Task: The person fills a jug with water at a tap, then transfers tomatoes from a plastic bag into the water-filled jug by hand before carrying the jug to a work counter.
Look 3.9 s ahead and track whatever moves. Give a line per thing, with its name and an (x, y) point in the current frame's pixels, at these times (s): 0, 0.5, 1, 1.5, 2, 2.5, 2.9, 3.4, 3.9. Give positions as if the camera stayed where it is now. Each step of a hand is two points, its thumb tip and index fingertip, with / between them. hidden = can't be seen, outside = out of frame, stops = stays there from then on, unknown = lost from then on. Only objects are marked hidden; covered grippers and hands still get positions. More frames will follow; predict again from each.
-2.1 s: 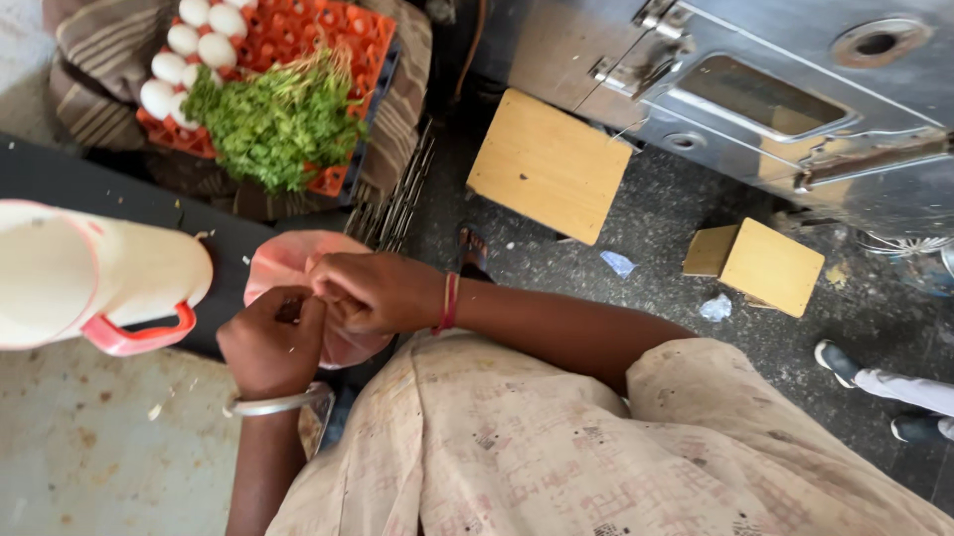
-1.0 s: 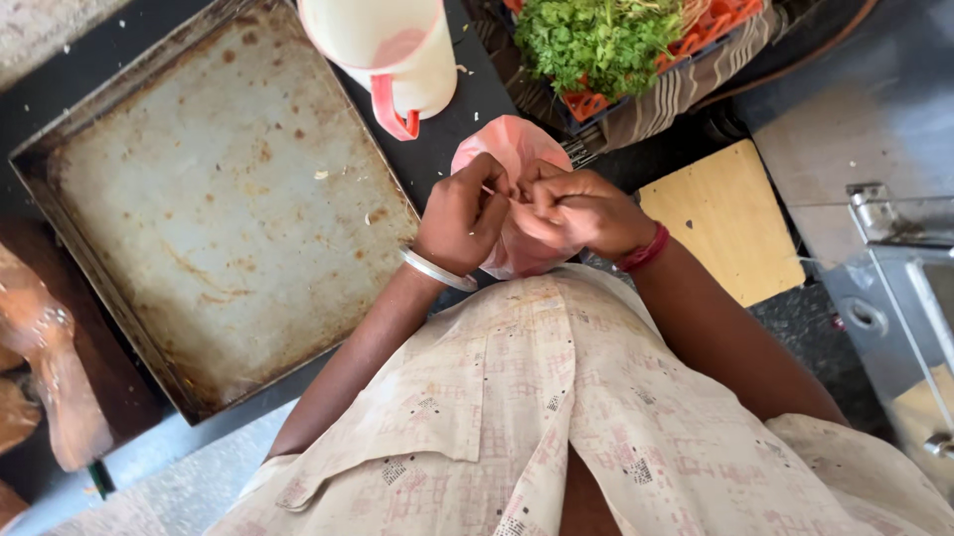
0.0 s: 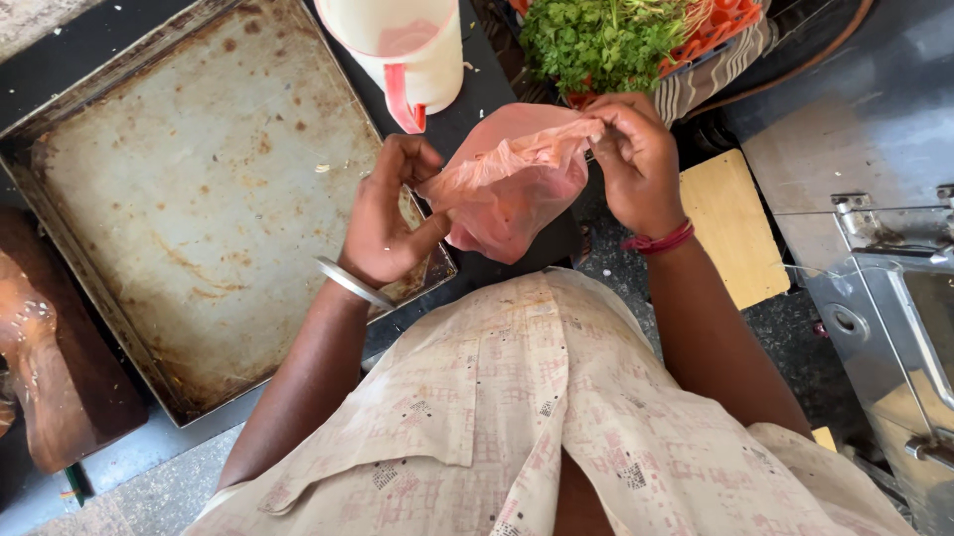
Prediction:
pink plastic bag: (510, 182) (505, 187) (505, 187) (508, 190) (472, 189) (485, 169) (486, 166) (491, 161) (484, 175)
red tomato: hidden hidden hidden hidden (508, 195) outside outside stops
left hand: (449, 213)/(433, 162) (423, 219)/(424, 199) (470, 291)/(466, 279) (493, 301)/(469, 276) (460, 268)/(427, 262) (438, 256)/(417, 238) (450, 260)/(428, 244) (457, 267)/(440, 254) (439, 237)/(425, 227)
right hand: (586, 130)/(584, 123) (587, 131)/(590, 113) (531, 208)/(529, 193) (512, 212)/(505, 186) (504, 200)/(472, 171) (383, 3)/outside (523, 190)/(492, 177) (485, 177)/(468, 146) (449, 87)/(427, 2)

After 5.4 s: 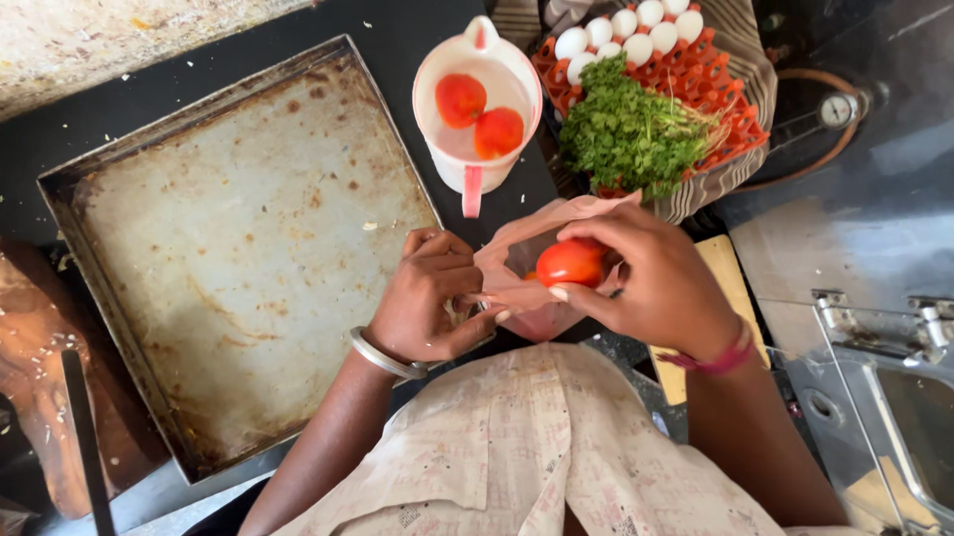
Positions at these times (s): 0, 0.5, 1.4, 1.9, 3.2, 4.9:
pink plastic bag: (540, 271) (541, 266) (551, 270) (538, 273) (516, 285) (582, 260)
red tomato: (571, 265) (485, 92) stops
red tomato: hidden hidden (550, 281) (562, 263) (504, 122) (451, 128)
left hand: (499, 317)/(463, 310) (503, 314)/(476, 300) (515, 354)/(485, 345) (503, 338)/(478, 331) (464, 315)/(419, 326) (505, 340)/(501, 310)
right hand: (556, 286)/(563, 234) (510, 134)/(503, 70) (547, 310)/(528, 271) (569, 296)/(549, 252) (486, 159)/(491, 96) (945, 203)/outside

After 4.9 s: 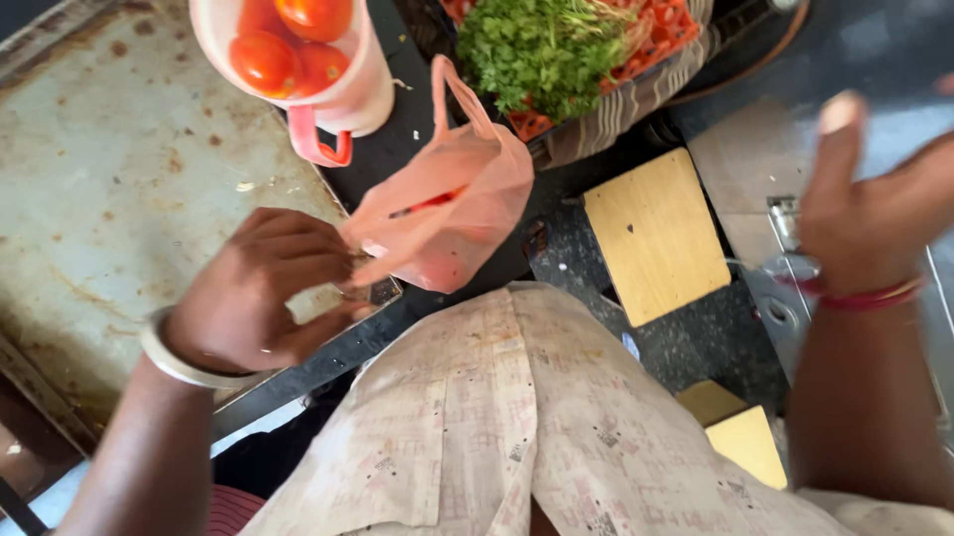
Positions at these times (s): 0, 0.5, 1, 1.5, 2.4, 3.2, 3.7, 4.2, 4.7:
pink plastic bag: (444, 208) (438, 239) (410, 227) (374, 233) (393, 209) (439, 233) (372, 242) (326, 274) (347, 262)
red tomato: hidden hidden hidden (380, 135) (427, 218) hidden hidden hidden hidden
red tomato: hidden hidden hidden hidden hidden hidden (493, 224) (439, 123) (328, 54)
left hand: (362, 310)/(350, 279) (428, 386)/(419, 356) (387, 372)/(372, 344) (326, 307)/(311, 289) (325, 429)/(353, 340) (395, 431)/(406, 357) (367, 406)/(371, 340) (292, 465)/(310, 377) (267, 465)/(306, 374)
right hand: (841, 97)/(897, 60) (479, 233)/(468, 217) (415, 223)/(406, 206) (390, 163)/(360, 81) (422, 231)/(422, 213) (511, 255)/(522, 225) (477, 272)/(467, 202) (394, 167)/(417, 86) (377, 122)/(386, 61)

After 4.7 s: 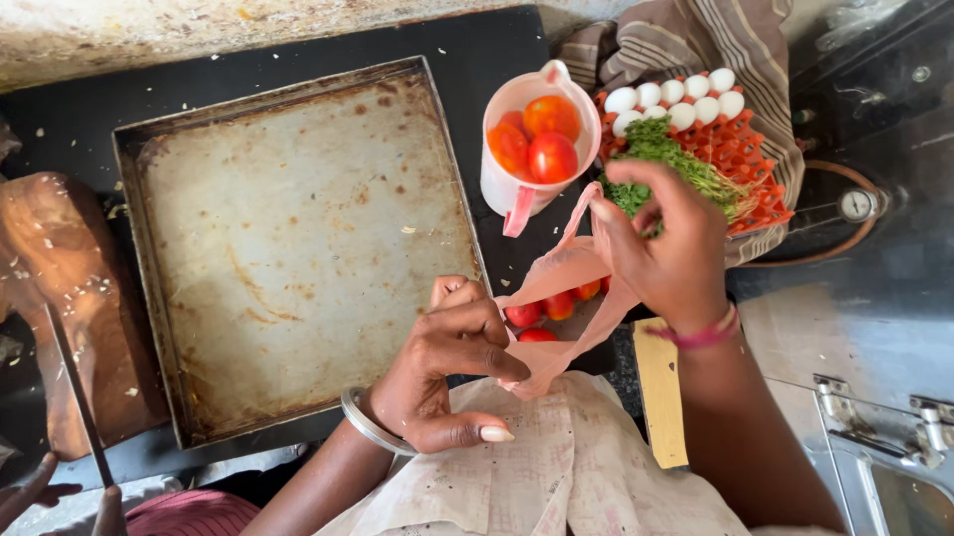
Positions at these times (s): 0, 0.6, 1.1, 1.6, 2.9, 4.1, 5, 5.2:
pink plastic bag: (563, 305) (633, 334) outside hidden hidden hidden hidden hidden
white plastic jug with pink handle: (538, 146) (538, 146) (538, 146) (538, 146) (574, 163) outside outside outside
red tomato: (552, 118) (552, 118) (552, 118) (552, 118) (595, 141) outside outside outside
red tomato: (507, 147) (507, 147) (507, 147) (507, 147) (547, 148) outside outside outside
red tomato: (552, 156) (552, 156) (552, 156) (552, 156) (578, 183) outside outside outside
left hand: (502, 442)/(514, 383) (686, 489)/(729, 412) (596, 311)/(598, 277) (522, 240)/(504, 224) (532, 201)/(533, 247) outside outside outside
right hand: (593, 213)/(616, 176) (694, 361)/(652, 321) outside unknown

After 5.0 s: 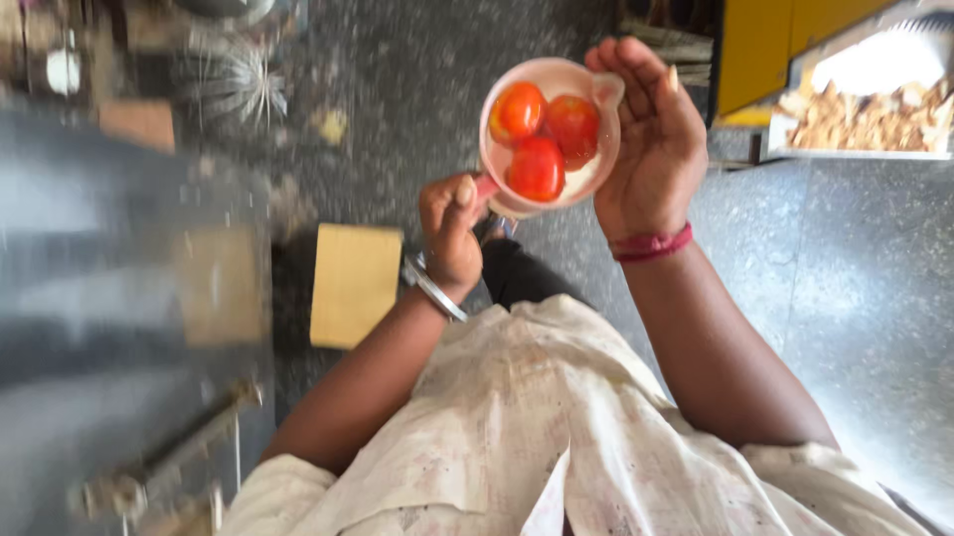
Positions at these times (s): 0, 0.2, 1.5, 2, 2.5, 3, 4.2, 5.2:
white plastic jug with pink handle: (547, 137) outside outside outside outside outside outside outside
red tomato: (571, 128) outside outside outside outside outside outside hidden
red tomato: (517, 113) outside outside outside outside outside outside hidden
red tomato: (535, 168) outside outside outside outside outside outside hidden
left hand: (465, 188)/(494, 209) outside outside outside outside outside outside outside
right hand: (679, 77)/(631, 48) outside outside outside outside outside outside outside

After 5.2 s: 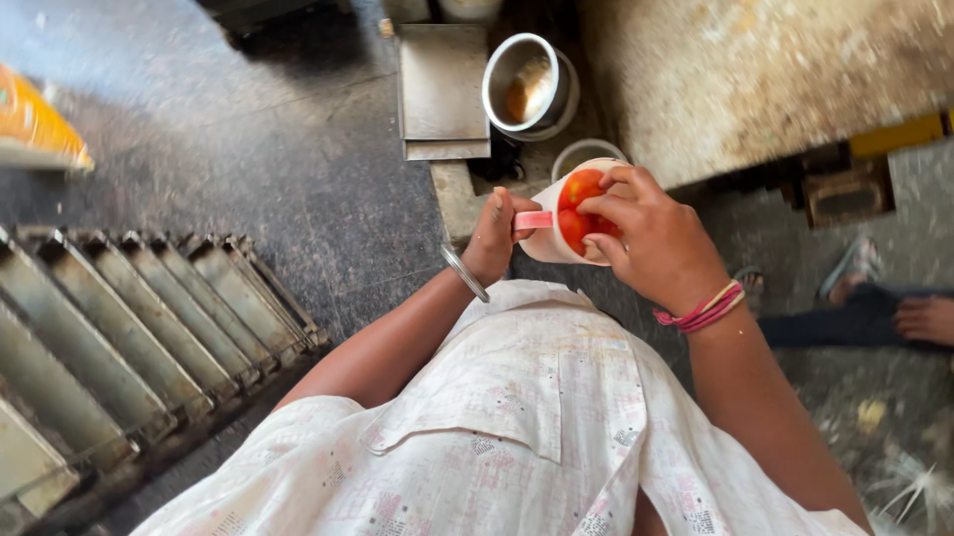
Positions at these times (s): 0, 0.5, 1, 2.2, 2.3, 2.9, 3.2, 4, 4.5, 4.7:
white plastic jug with pink handle: (578, 213) (740, 404) outside outside outside outside outside outside outside outside
left hand: (499, 191)/(526, 238) (702, 340)/(691, 372) outside outside outside outside outside outside outside outside
right hand: (592, 243)/(589, 210) (754, 470)/(783, 449) outside outside outside outside outside outside outside outside

